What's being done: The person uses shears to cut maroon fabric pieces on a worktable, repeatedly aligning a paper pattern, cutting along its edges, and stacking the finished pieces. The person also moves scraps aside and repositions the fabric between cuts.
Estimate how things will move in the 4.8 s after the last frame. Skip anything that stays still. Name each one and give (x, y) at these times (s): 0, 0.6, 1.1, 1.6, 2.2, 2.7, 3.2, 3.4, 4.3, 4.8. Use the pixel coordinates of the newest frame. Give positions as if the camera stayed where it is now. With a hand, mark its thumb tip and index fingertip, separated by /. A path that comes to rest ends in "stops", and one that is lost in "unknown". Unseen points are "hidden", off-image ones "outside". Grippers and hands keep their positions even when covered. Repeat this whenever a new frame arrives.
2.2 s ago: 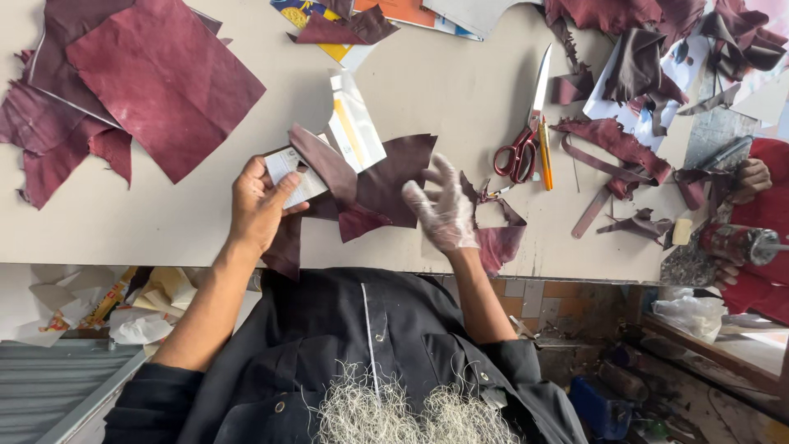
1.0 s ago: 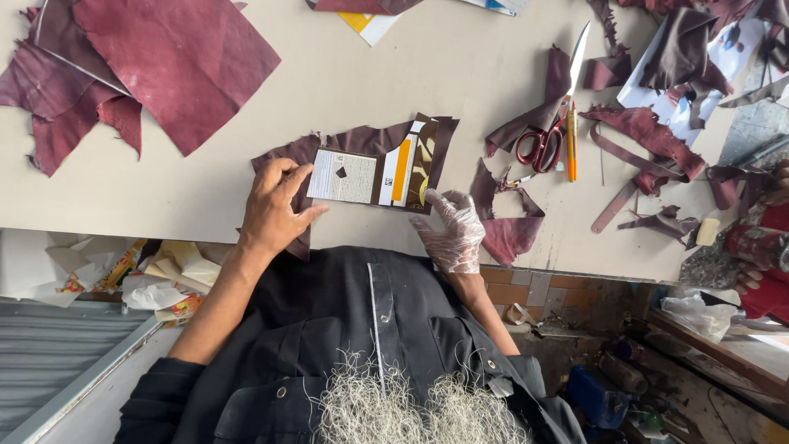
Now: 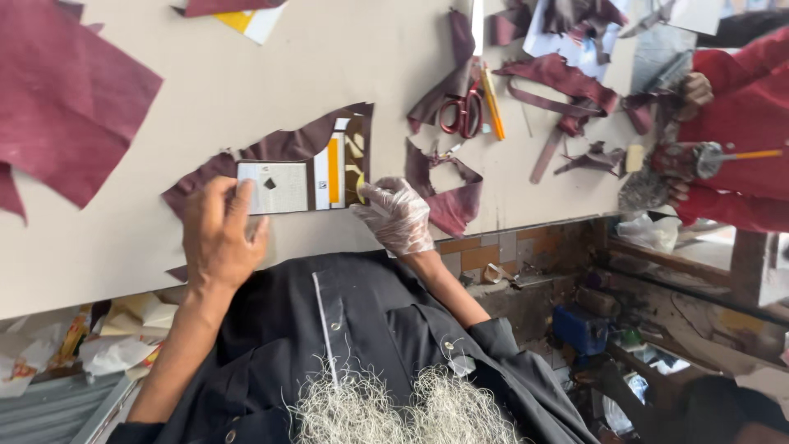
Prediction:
printed cardboard pattern: (308, 183) (296, 189) (245, 208) (232, 214) (268, 201) (269, 200) (257, 209) (247, 204) (289, 197) (275, 36)
dark maroon leather panel: (290, 148) (261, 161) (224, 193) (221, 202) (230, 195) (232, 184) (230, 200) (238, 194) (276, 160) (301, 179)
red-handled shears: (471, 80) (471, 80) (471, 80) (471, 80) (471, 80) (471, 80) (471, 80) (471, 80) (471, 80) (485, 73)
thin silver marking pen: (448, 153) (456, 157) (267, 180) (257, 178) (325, 139) (328, 127) hidden hidden (430, 166) (430, 166)
left hand: (272, 221)/(257, 184) (334, 231)/(331, 196) (330, 231)/(326, 201) (328, 229)/(323, 199) (326, 228)/(324, 200) (320, 225)/(317, 200) (332, 229)/(327, 196) (347, 236)/(340, 200) (294, 207)/(297, 170) (254, 114)/(242, 63)
right hand: (364, 204)/(368, 184) (487, 143)/(495, 139) (279, 174)/(276, 163) (274, 170)/(274, 170) (357, 134)/(330, 127) (342, 118)/(338, 122) (315, 159)/(311, 153) (249, 215)/(238, 215) (474, 70)/(482, 69) (456, 110)/(478, 108)

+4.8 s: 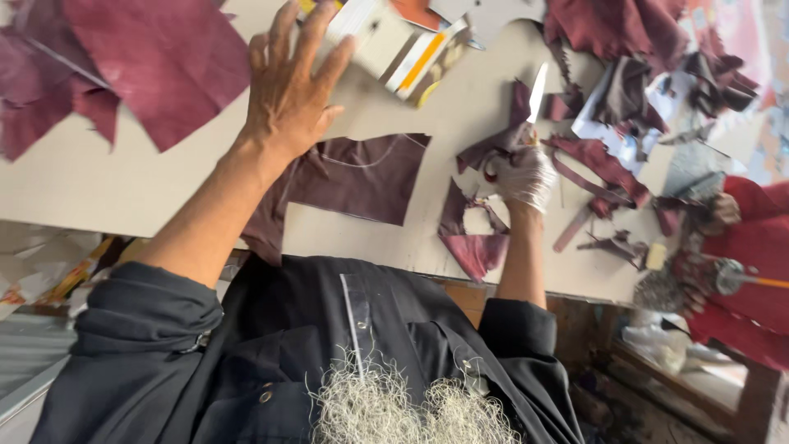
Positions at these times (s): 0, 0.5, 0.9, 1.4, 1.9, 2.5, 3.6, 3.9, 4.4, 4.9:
printed cardboard pattern: (392, 49) (376, 39) stops
dark maroon leather panel: (351, 179) (337, 182) (337, 181) (335, 173) (369, 181) (376, 183) (326, 142) (320, 155) (320, 156) (333, 163)
red-handled shears: (528, 133) (522, 155) (389, 248) (356, 221) (350, 268) (321, 242) (401, 272) (396, 249) (393, 253) (384, 255)
left hand: (327, 115)/(336, 70) (287, 245)/(273, 231) (277, 230)/(271, 226) (268, 225)/(262, 223) (287, 217)/(285, 209) (295, 224)/(294, 217) (336, 194)/(335, 182) (344, 204)/(342, 205) (341, 211)/(342, 211) (313, 213)/(318, 213)
right hand: (495, 158)/(515, 161) (510, 160)/(503, 171) (413, 264)/(419, 261) (377, 243)/(400, 242) (368, 311)/(368, 312) (302, 274)/(300, 287) (401, 299)/(399, 312) (394, 277)/(396, 287) (391, 283)/(394, 293) (399, 293)/(403, 295)

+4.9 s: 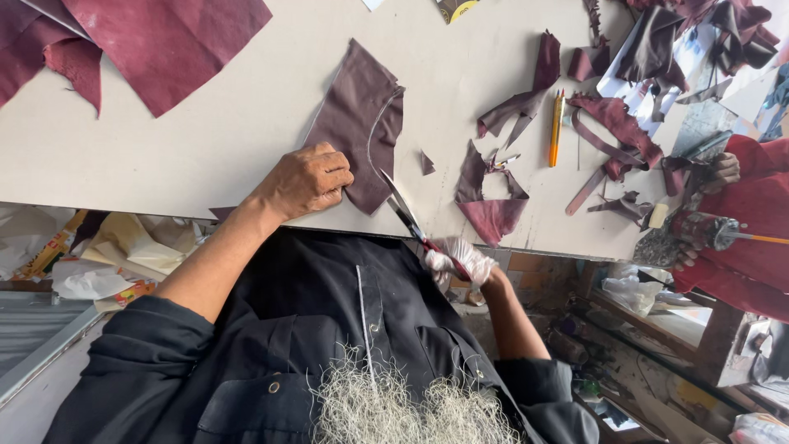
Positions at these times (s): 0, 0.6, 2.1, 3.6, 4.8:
dark maroon leather panel: (357, 127) (358, 126) (359, 144) (360, 138) (345, 114)
red-handled shears: (413, 226) (394, 218) (368, 217) (348, 210) (208, 156)
curved leather offcut: hidden hidden (396, 164) (396, 164) (390, 122)
left hand: (339, 183)/(346, 183) (342, 187)/(343, 186) (364, 209)/(370, 206) (360, 206)/(366, 201) (335, 156)/(339, 147)
right hand: (428, 264)/(429, 264) (408, 250)/(415, 261) (375, 248)/(381, 261) (359, 226)/(362, 241) (401, 158)/(411, 140)

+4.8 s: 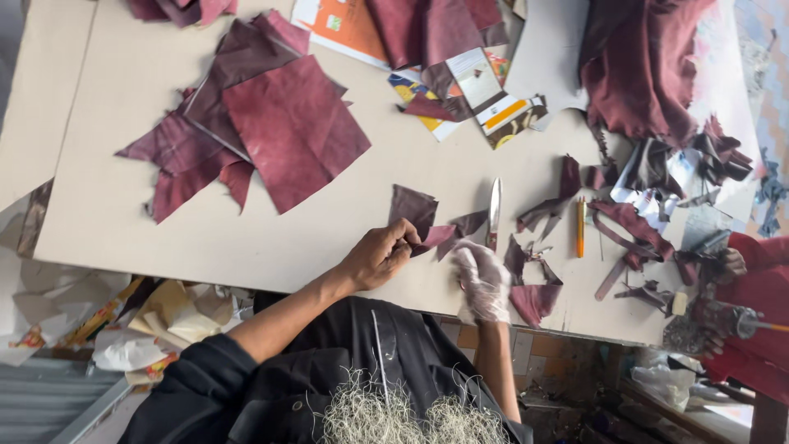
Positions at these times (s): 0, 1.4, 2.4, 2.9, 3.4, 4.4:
dark maroon leather panel: (413, 216) (364, 221) (357, 193) (349, 195) (350, 196) (226, 113)
purple-maroon leather panel: (450, 35) (393, 105) (373, 222) (377, 214) (378, 215) (238, 123)
curved leather offcut: (462, 228) (424, 226) (424, 226) (424, 226) (424, 226) hidden
rectangular maroon leather sheet: (296, 130) (296, 130) (296, 130) (296, 130) (291, 112) (252, 76)
left hand: (407, 248)/(411, 241) (283, 240)/(294, 238) (339, 213)/(326, 203) (273, 91)/(267, 62) (246, 73)/(230, 70) (195, 45)/(191, 58)
right hand: (456, 253)/(463, 239) (427, 111)/(434, 113) (403, 209)/(414, 200) (417, 214)/(420, 204) (422, 216)/(425, 205) (299, 112)/(270, 96)

